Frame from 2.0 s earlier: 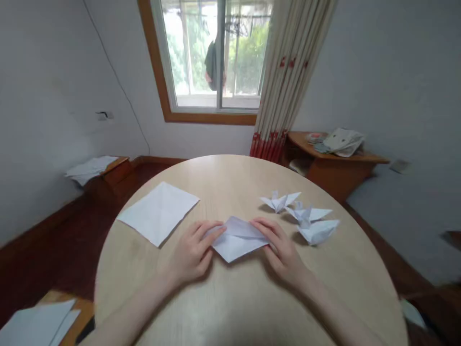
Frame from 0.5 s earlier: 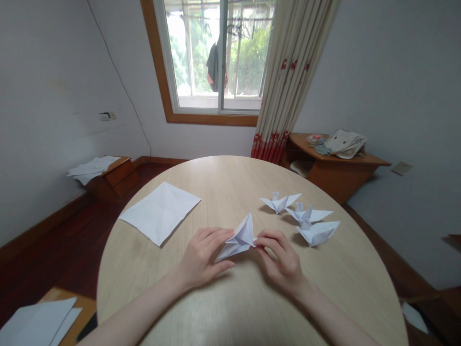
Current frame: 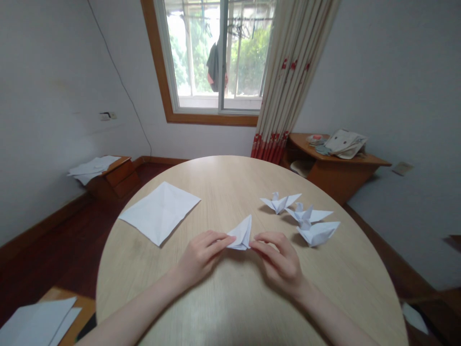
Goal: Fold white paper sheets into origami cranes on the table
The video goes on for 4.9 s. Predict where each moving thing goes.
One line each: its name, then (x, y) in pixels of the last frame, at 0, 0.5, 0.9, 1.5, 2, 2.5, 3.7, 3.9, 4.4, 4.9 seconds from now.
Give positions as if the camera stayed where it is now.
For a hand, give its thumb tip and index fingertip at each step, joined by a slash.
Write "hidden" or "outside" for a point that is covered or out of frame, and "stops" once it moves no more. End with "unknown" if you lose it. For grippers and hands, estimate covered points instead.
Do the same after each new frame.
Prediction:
partly folded white origami paper: (241, 236) (241, 239) (239, 246) (235, 243) (231, 246) (234, 274) (233, 263) (231, 263) (235, 254) (234, 256)
left hand: (223, 248)/(237, 239) (218, 247)/(233, 242) (216, 247)/(232, 237) (227, 247)/(227, 236) (223, 236)/(218, 239) (233, 252)/(224, 254) (223, 237)/(217, 253) (219, 237)/(217, 250) (220, 240)/(224, 225) (224, 250)/(234, 242)
right hand: (262, 246)/(248, 242) (257, 248)/(246, 242) (257, 250)/(250, 244) (259, 246)/(258, 239) (244, 253)/(248, 223) (237, 254)/(241, 250) (241, 239)/(245, 250) (238, 242)/(241, 249) (246, 234)/(246, 244) (245, 243)/(236, 241)

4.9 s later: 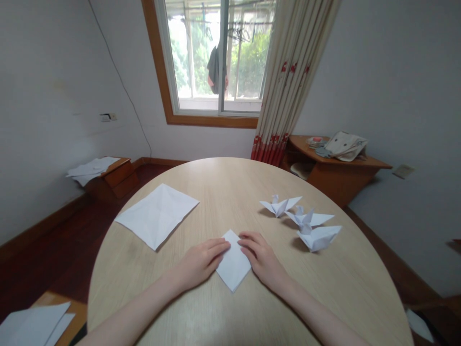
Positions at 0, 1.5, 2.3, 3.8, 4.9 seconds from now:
left hand: (222, 254)/(232, 246) (225, 271)/(228, 273) (233, 280)/(244, 274) (216, 257)/(227, 252) (220, 243)/(223, 236)
right hand: (244, 247)/(235, 245) (247, 253)/(238, 254) (252, 253)/(237, 251) (249, 255)/(235, 247) (243, 247)/(236, 236)

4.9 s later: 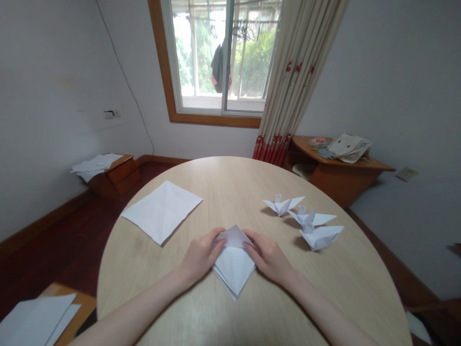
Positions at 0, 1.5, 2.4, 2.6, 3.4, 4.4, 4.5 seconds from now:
partly folded white origami paper: (235, 260) (235, 244) (234, 243) (234, 244) (233, 249) (231, 243) (230, 244)
left hand: (224, 240)/(226, 233) (219, 248)/(231, 235) (222, 242)/(229, 242) (222, 244)/(230, 242) (225, 258)/(231, 249) (225, 255)/(229, 245) (225, 255)/(230, 244)
right hand: (247, 244)/(239, 234) (250, 243)/(239, 229) (244, 258)/(227, 245) (245, 259)/(227, 245) (244, 253)/(226, 243) (241, 256)/(228, 245) (241, 256)/(228, 245)

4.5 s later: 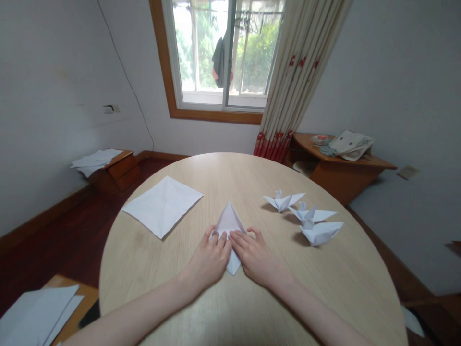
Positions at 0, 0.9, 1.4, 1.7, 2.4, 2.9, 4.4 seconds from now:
partly folded white origami paper: (230, 238) (230, 239) (230, 239) (230, 239) (230, 238) (231, 236) (245, 244)
left hand: (225, 250)/(230, 239) (225, 251)/(229, 239) (225, 251)/(229, 240) (226, 251)/(229, 239) (224, 251)/(229, 241) (220, 248)/(231, 237) (236, 259)/(230, 255)
right hand: (240, 251)/(228, 240) (240, 251)/(228, 240) (239, 252)/(228, 239) (238, 251)/(228, 240) (242, 251)/(228, 239) (253, 247)/(237, 243) (260, 251)/(254, 256)

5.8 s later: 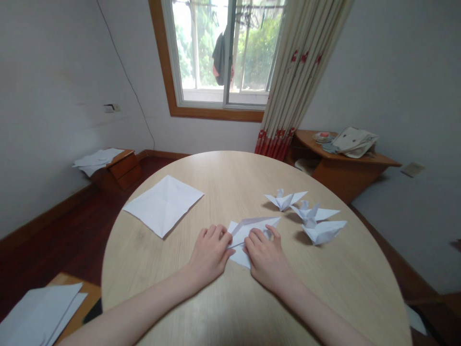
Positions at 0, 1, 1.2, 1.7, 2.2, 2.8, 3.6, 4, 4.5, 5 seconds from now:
partly folded white origami paper: (243, 240) (241, 241) (242, 240) (240, 239) (236, 236) (236, 235) (235, 235) (233, 235) (233, 238) (233, 242)
left hand: (231, 249)/(229, 245) (224, 247)/(232, 247) (225, 247)/(240, 246) (215, 244)/(236, 244) (218, 239)/(230, 242) (226, 257)/(240, 252) (224, 257)/(237, 249) (226, 256)/(232, 253) (225, 249)/(228, 253) (227, 248)/(227, 254)
right hand: (248, 246)/(247, 250) (255, 244)/(246, 238) (256, 245)/(249, 242) (255, 245)/(248, 246) (247, 249)/(241, 247) (258, 257)/(239, 246) (268, 250)/(245, 242) (262, 253)/(245, 245) (256, 256)/(239, 248) (250, 249)/(245, 255)

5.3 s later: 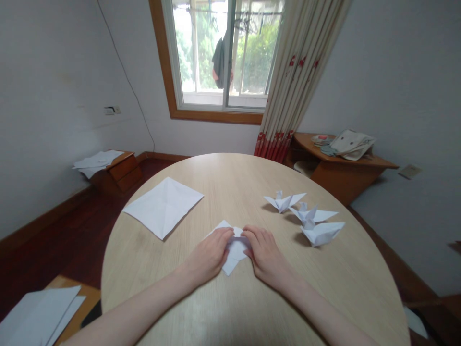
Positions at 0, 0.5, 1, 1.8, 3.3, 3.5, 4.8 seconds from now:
left hand: (227, 248)/(237, 236) (225, 252)/(235, 241) (223, 256)/(234, 240) (235, 258)/(237, 242) (234, 248)/(236, 241) (234, 248)/(234, 236) (227, 250)/(235, 239)
right hand: (250, 247)/(239, 237) (256, 257)/(234, 235) (259, 260)/(234, 236) (247, 254)/(236, 233) (243, 248)/(234, 239) (242, 247)/(235, 239) (250, 246)/(234, 236)

